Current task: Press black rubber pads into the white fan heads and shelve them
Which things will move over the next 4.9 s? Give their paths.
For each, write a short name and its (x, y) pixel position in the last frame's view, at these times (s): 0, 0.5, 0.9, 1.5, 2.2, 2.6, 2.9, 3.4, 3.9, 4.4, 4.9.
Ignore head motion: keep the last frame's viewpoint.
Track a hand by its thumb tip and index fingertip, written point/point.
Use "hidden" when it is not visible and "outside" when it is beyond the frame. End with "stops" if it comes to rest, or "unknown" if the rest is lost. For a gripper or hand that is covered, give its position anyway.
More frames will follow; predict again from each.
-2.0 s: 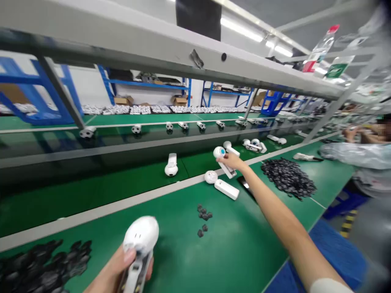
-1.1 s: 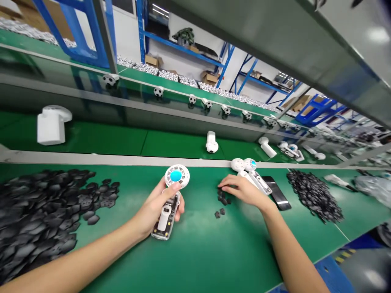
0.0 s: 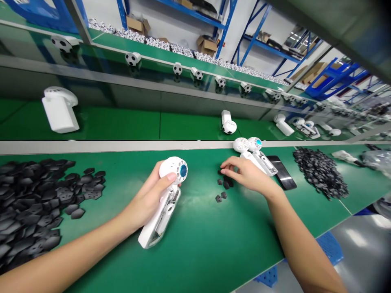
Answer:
white handheld fan: (164, 199) (172, 200) (179, 203) (178, 207) (168, 208) (169, 204) (169, 204) (174, 199) (190, 191) (195, 198) (181, 181)
black rubber pad: hidden (221, 166) (190, 183) (191, 186) hidden hidden hidden hidden hidden hidden hidden
black rubber pad: hidden hidden hidden hidden hidden hidden (228, 178) (210, 182) (206, 198) (205, 210) hidden
left hand: (174, 172)/(177, 171) (176, 169)/(174, 161) (187, 172)/(186, 165) (199, 191)/(188, 169) (193, 188)/(187, 175) (191, 184)/(184, 169) (192, 186)/(184, 170) (194, 185)/(185, 160) (202, 213)/(198, 167) (211, 222)/(210, 180) (200, 194)/(190, 168)
right hand: (223, 171)/(222, 171) (221, 163)/(218, 167) (191, 185)/(194, 185) (193, 187)/(197, 192) (216, 182)/(226, 183) (222, 180)/(223, 183) (220, 186)/(225, 183) (212, 182)/(212, 185) (204, 203)/(210, 204) (199, 213)/(212, 215) (219, 200)/(227, 197)

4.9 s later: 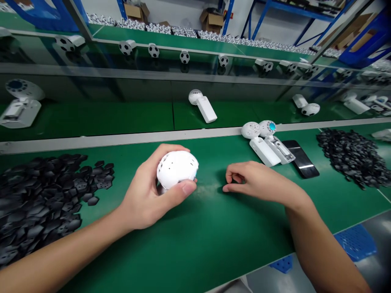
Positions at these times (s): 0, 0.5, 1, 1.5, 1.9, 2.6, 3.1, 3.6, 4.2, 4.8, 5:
white handheld fan: (177, 171) (176, 175) (177, 171) (183, 170) (183, 173) (175, 172) (183, 163) (186, 163) (185, 165) (178, 165) (169, 162)
black rubber pad: hidden (225, 187) (212, 191) (199, 194) (198, 196) hidden hidden hidden hidden hidden hidden
black rubber pad: hidden hidden hidden hidden hidden (230, 185) (202, 194) (198, 196) (190, 193) hidden hidden
black rubber pad: hidden hidden hidden hidden hidden hidden hidden hidden hidden (231, 164) (209, 180)
left hand: (197, 184)/(188, 157) (195, 188)/(191, 157) (193, 193)/(190, 162) (206, 210)/(192, 164) (206, 203)/(196, 168) (191, 187)/(186, 164) (195, 200)/(201, 179) (208, 208)/(203, 182) (196, 193)/(198, 185) (194, 202)/(180, 154) (194, 195)/(170, 147)
right hand: (225, 190)/(233, 186) (226, 193)/(226, 191) (212, 196)/(216, 192) (193, 202)/(208, 197) (196, 200)/(200, 178) (231, 188)/(243, 195) (203, 202)/(205, 206) (194, 201)/(202, 207) (226, 161)/(221, 167) (229, 159)/(236, 171) (208, 184)/(211, 193)

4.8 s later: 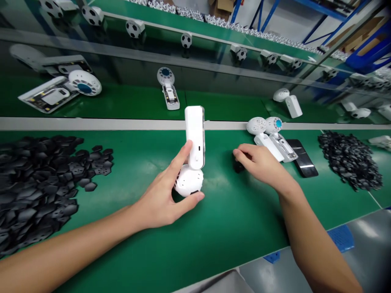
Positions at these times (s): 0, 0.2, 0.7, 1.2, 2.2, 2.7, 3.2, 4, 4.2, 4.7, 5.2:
white handheld fan: (192, 152) (185, 148) (209, 154) (222, 167) (215, 57) (236, 83) stops
white handheld fan: (61, 90) (61, 90) (61, 90) (61, 90) (61, 90) (171, 81) (244, 218) (195, 177) (196, 182) (176, 189) (183, 185)
black rubber pad: (236, 158) (215, 172) (201, 183) hidden hidden hidden hidden hidden hidden hidden hidden
black rubber pad: hidden hidden hidden hidden hidden hidden hidden hidden (239, 161) (205, 169) (204, 167)
left hand: (199, 194)/(188, 143) (198, 187)/(177, 135) (201, 188)/(202, 164) (215, 198)/(206, 166) (205, 99)/(192, 98) (163, 97)/(153, 92) (206, 229)/(217, 169) (205, 166)/(195, 156) (206, 161)/(197, 148) (201, 156)/(197, 152) (216, 179)/(200, 153)
right hand: (234, 153)/(240, 165) (215, 176)/(216, 186) (201, 191)/(204, 190) (198, 189)/(202, 176) (240, 143)/(236, 150) (234, 148)/(229, 150) (253, 185)/(217, 175) (235, 166)/(236, 168) (236, 161)/(235, 165) (207, 174)/(211, 174) (201, 173)/(210, 173)

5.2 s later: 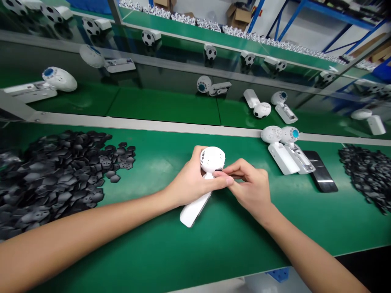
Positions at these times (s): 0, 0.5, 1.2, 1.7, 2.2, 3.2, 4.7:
white handheld fan: (204, 184) (203, 181) (199, 181) (219, 162) (224, 170) (236, 167) (215, 164)
black rubber pad: hidden hidden (254, 170) (246, 168) (236, 182) hidden hidden
black rubber pad: hidden hidden hidden hidden hidden (253, 173) (222, 190)
left hand: (231, 182)/(215, 157) (227, 171)/(214, 155) (223, 168)/(212, 156) (231, 181)/(223, 148) (242, 202)/(231, 150) (235, 190)/(242, 147) (232, 202)/(221, 160)
right hand: (216, 175)/(225, 177) (233, 163)/(229, 166) (254, 171)/(256, 169) (246, 170)/(245, 167) (227, 185)/(237, 187) (251, 180)/(252, 176) (217, 191)/(229, 198)

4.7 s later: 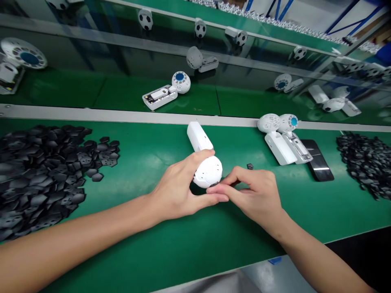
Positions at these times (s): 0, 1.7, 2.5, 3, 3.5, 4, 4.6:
white handheld fan: (205, 158) (200, 139) (207, 140) (212, 139) (166, 184) outside outside
handful of black rubber pads: hidden hidden hidden hidden hidden (21, 164) (38, 159)
black rubber pad: hidden (224, 176) (214, 178) hidden hidden hidden hidden
left hand: (225, 197)/(214, 153) (213, 182)/(211, 154) (223, 199)/(221, 162) (227, 194)/(223, 170) (175, 264)/(173, 231) outside outside
right hand: (209, 187)/(222, 193) (224, 182)/(223, 180) (212, 181)/(218, 187) (213, 182)/(215, 186) unknown

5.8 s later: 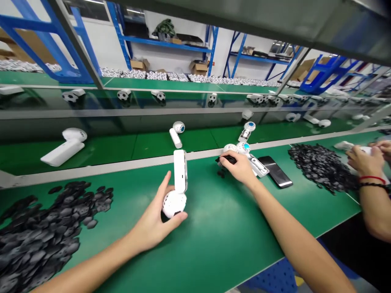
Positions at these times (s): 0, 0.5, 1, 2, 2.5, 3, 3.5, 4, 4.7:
white handheld fan: (178, 185) (164, 180) (160, 178) (176, 181) (170, 176) (169, 175) (170, 173) (183, 175) (191, 180)
handful of black rubber pads: (227, 162) (225, 172) (216, 180) stops
black rubber pad: hidden hidden hidden hidden hidden hidden (190, 181) (183, 197) hidden
left hand: (182, 209)/(167, 174) (178, 204)/(174, 182) (178, 200)/(174, 185) (182, 205)/(182, 183) (181, 199)/(179, 181) (181, 198)/(178, 181) (181, 198)/(177, 182) (181, 205)/(181, 185) (190, 206)/(182, 187)
right hand: (222, 159)/(220, 160) (226, 159)/(222, 160) (229, 153)/(219, 167) (212, 159)/(210, 162) (205, 166)/(203, 167) (205, 167)/(204, 169) (188, 183)/(188, 182) (183, 202)/(186, 204) (177, 205)/(183, 203)

